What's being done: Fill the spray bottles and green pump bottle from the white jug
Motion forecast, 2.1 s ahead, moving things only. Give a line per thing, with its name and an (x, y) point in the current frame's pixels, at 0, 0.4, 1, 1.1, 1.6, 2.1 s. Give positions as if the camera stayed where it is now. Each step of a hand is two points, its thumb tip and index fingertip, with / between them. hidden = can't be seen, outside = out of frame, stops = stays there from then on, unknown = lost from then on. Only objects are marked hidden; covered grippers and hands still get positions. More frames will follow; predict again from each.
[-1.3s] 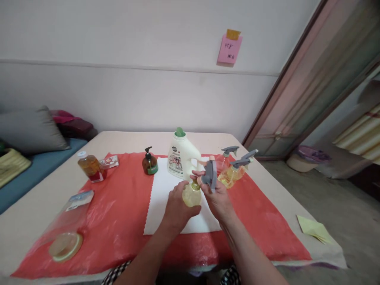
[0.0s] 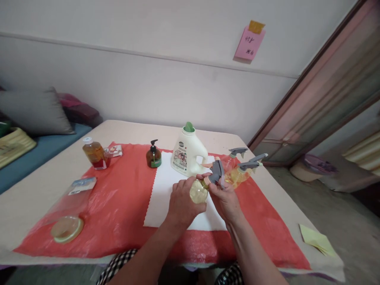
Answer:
yellow translucent spray bottle: (199, 191) (197, 191) (212, 197) (213, 194) (215, 196) (220, 192)
gray spray head with orange nozzle: (216, 171) (214, 173) (244, 165) (243, 165) (252, 166) (267, 169)
left hand: (201, 203)/(197, 179) (198, 200)/(195, 178) (198, 182)/(211, 195) (203, 185)/(210, 192) (206, 185)/(209, 190) (224, 203)/(200, 178)
right hand: (209, 184)/(205, 176) (205, 184)/(202, 177) (235, 174)/(228, 171) (233, 174)/(227, 171) (242, 174)/(230, 174) (251, 174)/(240, 173)

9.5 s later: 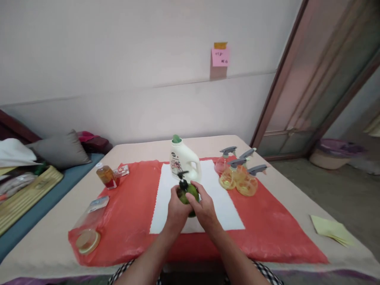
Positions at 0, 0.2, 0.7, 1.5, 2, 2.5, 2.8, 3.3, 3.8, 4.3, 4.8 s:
green pump bottle: (189, 197) (192, 206) (184, 212) (185, 201) (188, 213) (190, 199) (194, 207) (177, 198) (174, 198) (167, 197) (167, 197)
black pump head: (183, 180) (196, 191) (189, 178) (190, 180) (191, 182) (191, 179) (191, 180) (216, 180) (196, 191) (189, 192) hidden
white jug with green spout: (183, 160) (183, 160) (183, 160) (183, 160) (183, 160) (183, 160) (183, 160) (183, 160) (183, 160) (183, 159) (218, 192)
left hand: (195, 199)/(181, 186) (200, 212)/(189, 192) (186, 210)/(202, 206) (192, 197)/(185, 187) (189, 200)/(204, 205) (201, 203)/(189, 188) (204, 213)/(203, 196) (183, 204)/(177, 186) (180, 203)/(168, 183) (180, 190)/(169, 178) (197, 191)/(194, 183)
right hand: (188, 193)/(190, 183) (188, 196)/(190, 190) (204, 192)/(195, 193) (198, 183)/(197, 184) (209, 187)/(202, 189) (203, 180)/(202, 182) (208, 179)/(205, 182) (225, 171)/(224, 178) (204, 196)/(205, 190) (190, 157)/(194, 157) (217, 183)/(226, 179)

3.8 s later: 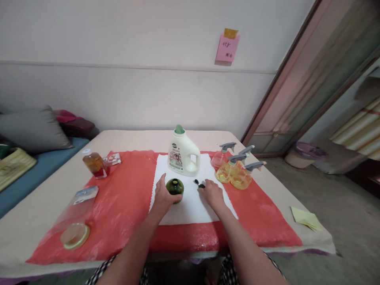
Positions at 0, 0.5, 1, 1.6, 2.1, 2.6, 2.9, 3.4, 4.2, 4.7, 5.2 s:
white jug with green spout: (183, 154) (182, 150) (221, 187) (230, 192) (229, 189) (227, 188) stops
left hand: (180, 196)/(166, 175) (182, 183)/(172, 170) (205, 185)/(197, 176) (194, 179)/(203, 182) (190, 180)/(200, 179) (188, 181)/(200, 177) stops
right hand: (201, 188)/(202, 183) (192, 150)/(194, 150) (224, 178)/(232, 174) (223, 190)/(231, 188) (219, 192)/(225, 190) (219, 191)/(221, 189) (219, 192)/(222, 190) (223, 190)/(220, 190) stops

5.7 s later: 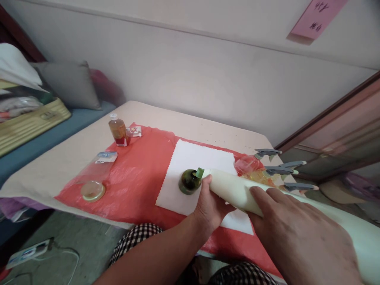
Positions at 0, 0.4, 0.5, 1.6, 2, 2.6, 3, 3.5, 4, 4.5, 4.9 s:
right hand: (266, 207)/(257, 204) (268, 208)/(258, 206) (268, 209)/(257, 205) (268, 212)/(258, 209) (269, 212)/(257, 205) (263, 210)/(257, 207) (267, 212)/(257, 210) (267, 212)/(256, 209) (266, 212)/(255, 209) (268, 215)/(254, 209) (265, 215)/(252, 208)

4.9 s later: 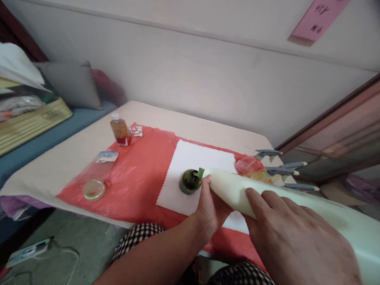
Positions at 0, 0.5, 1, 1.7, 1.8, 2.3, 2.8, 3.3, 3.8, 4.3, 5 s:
right hand: (266, 215)/(252, 209) (265, 219)/(247, 205) (264, 221)/(248, 205) (264, 224)/(245, 203) (262, 223)/(244, 203) (252, 220)/(241, 204) (255, 221)/(243, 205) (254, 220)/(242, 205) (259, 223)/(243, 206) (260, 219)/(242, 203) (264, 222)/(244, 203)

